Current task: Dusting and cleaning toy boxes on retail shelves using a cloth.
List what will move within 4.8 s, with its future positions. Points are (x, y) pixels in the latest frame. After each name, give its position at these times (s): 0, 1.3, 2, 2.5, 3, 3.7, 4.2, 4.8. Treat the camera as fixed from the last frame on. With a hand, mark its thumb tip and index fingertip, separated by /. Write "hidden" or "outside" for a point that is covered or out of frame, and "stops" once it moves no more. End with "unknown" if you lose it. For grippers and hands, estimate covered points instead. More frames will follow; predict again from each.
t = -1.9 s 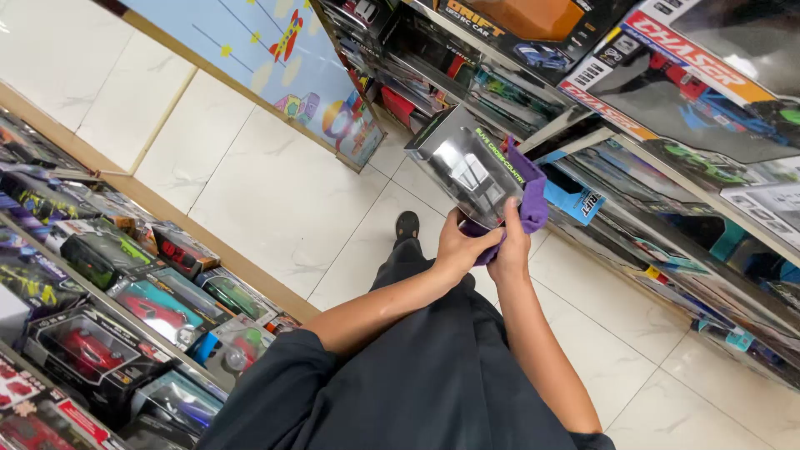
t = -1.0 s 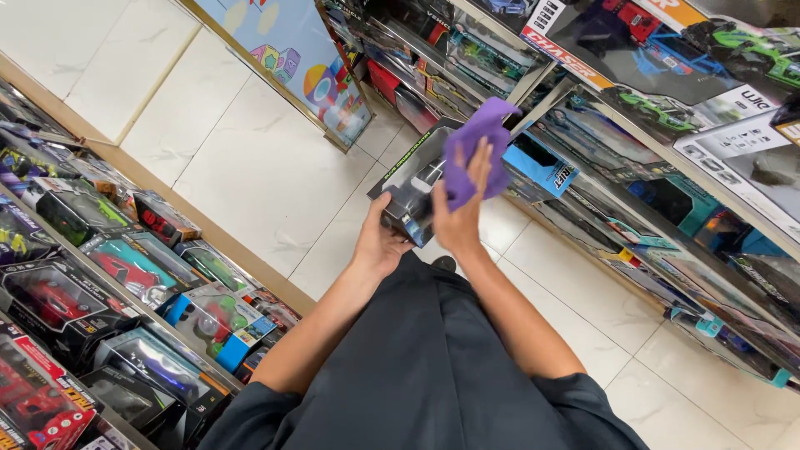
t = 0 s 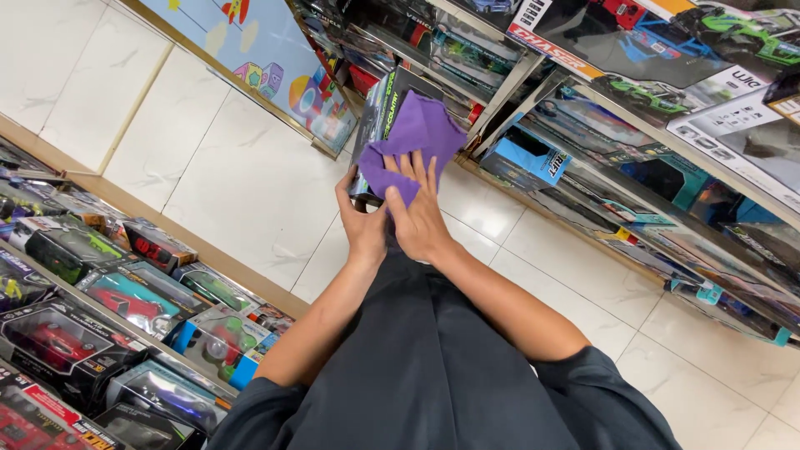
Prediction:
purple cloth: (412, 144) (433, 150) (478, 169) (578, 185) (567, 201) (549, 226) (506, 285) (487, 163)
black box with white toy SUV: (390, 135) (405, 109) (410, 164) (492, 132) (469, 156) (446, 167) (492, 189) outside
left hand: (394, 195)/(357, 170) (370, 168)/(369, 148) (360, 193)/(374, 171) (425, 106)/(442, 78) (423, 99)/(456, 98) (396, 125)/(417, 111) (419, 139)/(438, 128) (274, 10)/outside
right hand: (395, 180)/(393, 142) (431, 150)/(426, 125) (524, 145)/(486, 126) (540, 183)/(574, 146) (556, 220)/(553, 191) (605, 241)/(574, 221) (554, 245)/(544, 217) (538, 78)/(506, 80)

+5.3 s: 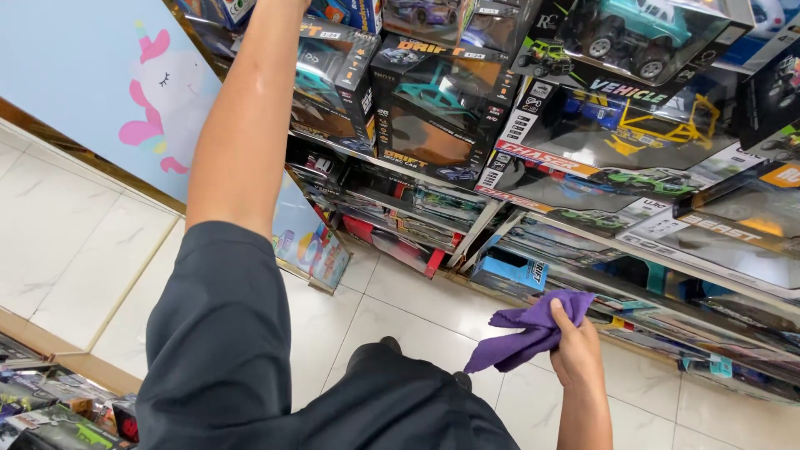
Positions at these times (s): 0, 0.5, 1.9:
purple cloth: (531, 330) (535, 314) (446, 163)
black box with red toy car: (315, 165) hidden (364, 234)
right hand: (557, 301)/(545, 300) (579, 304)/(569, 300) (449, 162)/(458, 155)

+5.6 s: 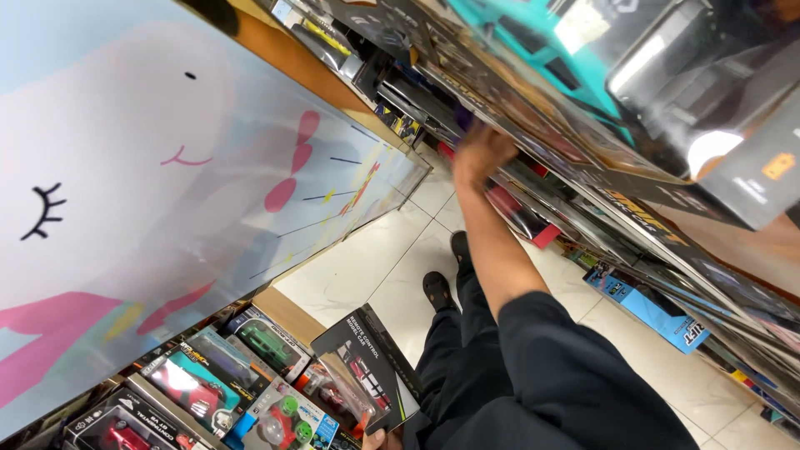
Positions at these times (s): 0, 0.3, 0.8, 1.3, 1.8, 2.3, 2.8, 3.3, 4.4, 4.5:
purple cloth: (465, 120) (431, 83) (517, 202) (450, 333) (444, 377) (474, 375) (468, 355) (477, 402) (419, 383) (373, 408)
black box with red toy car: (365, 373) (382, 374) (374, 364) (449, 393) (439, 417) outside outside outside outside outside
left hand: outside/(380, 412) (390, 436)/(394, 392) (384, 414)/(384, 381) (447, 389)/(436, 358) (440, 404)/(428, 380) (425, 407)/(441, 386) (442, 401)/(448, 375) (463, 407)/(411, 376) (370, 410)/(365, 384) (374, 407)/(367, 384)
right hand: (473, 119)/(495, 111) (436, 82)/(447, 60) (507, 218)/(514, 200) (458, 348)/(459, 328) (454, 395)/(448, 371) (462, 393)/(493, 366) (483, 362)/(478, 325) (471, 373)/(438, 354) (413, 405)/(416, 366) (378, 432)/(367, 399)

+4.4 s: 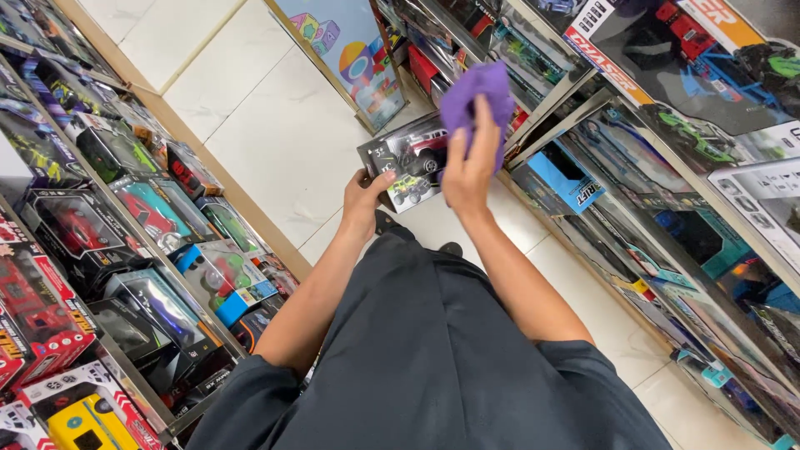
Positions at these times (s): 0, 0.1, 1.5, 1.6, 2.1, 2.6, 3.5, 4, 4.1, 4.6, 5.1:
purple cloth: (476, 110) (416, 136) (478, 123) (477, 137) (526, 275) (561, 140) (512, 193) (509, 291) (513, 303) (494, 330) (519, 363)
black box with white toy SUV: hidden hidden hidden hidden hidden hidden hidden outside outside outside (530, 255)
black box with red toy car: (419, 156) (431, 149) (409, 137) (416, 142) (505, 202) (585, 56) outside stops
left hand: (391, 176)/(385, 169) (396, 173)/(387, 169) (400, 193)/(367, 150) (397, 197)/(365, 148) (439, 224)/(452, 155) (345, 231)/(331, 227) (412, 202)/(405, 197) outside outside outside (460, 234)/(527, 169)
right hand: (464, 128)/(478, 96) (412, 161)/(412, 129) (506, 113)/(497, 107) (504, 124)/(497, 113) (553, 216)/(531, 215) (603, 99)/(595, 96) (534, 170)/(526, 179) (550, 275)/(528, 280) (557, 292)/(533, 295) (538, 319)/(520, 317) (577, 326)/(536, 314)

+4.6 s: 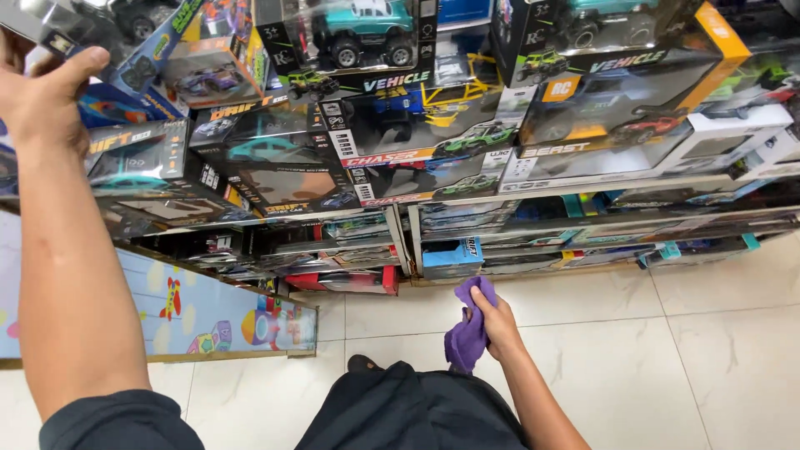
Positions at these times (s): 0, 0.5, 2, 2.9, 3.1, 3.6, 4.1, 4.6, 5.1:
purple cloth: (469, 328) (486, 337) (295, 213) (491, 347) (509, 339) (485, 314) (359, 255) (331, 229) (398, 302)
black box with white toy SUV: (119, 31) (392, 297) (254, 189) hidden hidden hidden hidden hidden hidden
black box with teal toy car: (354, 44) (354, 44) (354, 44) (354, 44) (352, 108) (373, 280) (307, 229) (288, 205) (261, 244)
left hand: (104, 58)/(35, 8) (348, 341)/(329, 269) outside (300, 130)/(280, 93) (290, 135)/(287, 119) (327, 338)/(288, 250) (312, 363)/(295, 362) outside (320, 338)/(309, 324)
right hand: (477, 288)/(470, 299) (475, 280)/(460, 298) (278, 178)/(284, 174) (478, 318)/(480, 319) (494, 310)/(494, 308) (460, 255)/(446, 257) (345, 230)/(350, 229) (323, 197)/(334, 195) (384, 277)/(388, 275)

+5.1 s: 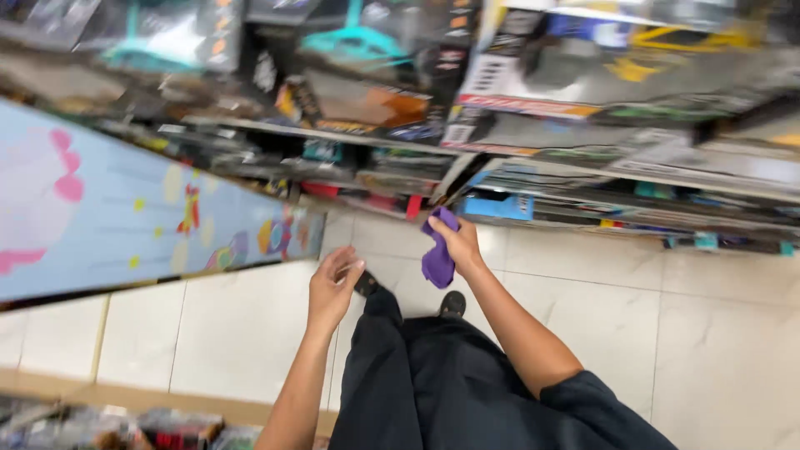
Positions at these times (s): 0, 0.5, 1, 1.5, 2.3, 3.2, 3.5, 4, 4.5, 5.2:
purple cloth: (439, 249) (533, 349) (596, 325) (475, 302) (416, 210) (410, 224) (383, 239) (288, 299) (286, 162) (309, 119)
black box with teal toy car: hidden (699, 75) (627, 158) (396, 261) (381, 159) (341, 109) hidden hidden hidden hidden
left hand: (362, 266)/(351, 249) (655, 62)/(627, 37) (483, 210)/(476, 126) (366, 313)/(334, 244) (374, 432)/(373, 448) (356, 385)/(359, 384) (375, 384)/(376, 391) (266, 340)/(278, 332) (207, 301)/(221, 296) (240, 74)/(227, 35)
right hand: (433, 220)/(434, 219) (576, 324)/(544, 321) (652, 298)/(603, 266) (456, 258)/(449, 259) (411, 160)/(408, 163) (406, 200)/(406, 198) (381, 224)/(377, 219) (277, 301)/(295, 296) (310, 143)/(299, 137) (322, 97)/(319, 94)

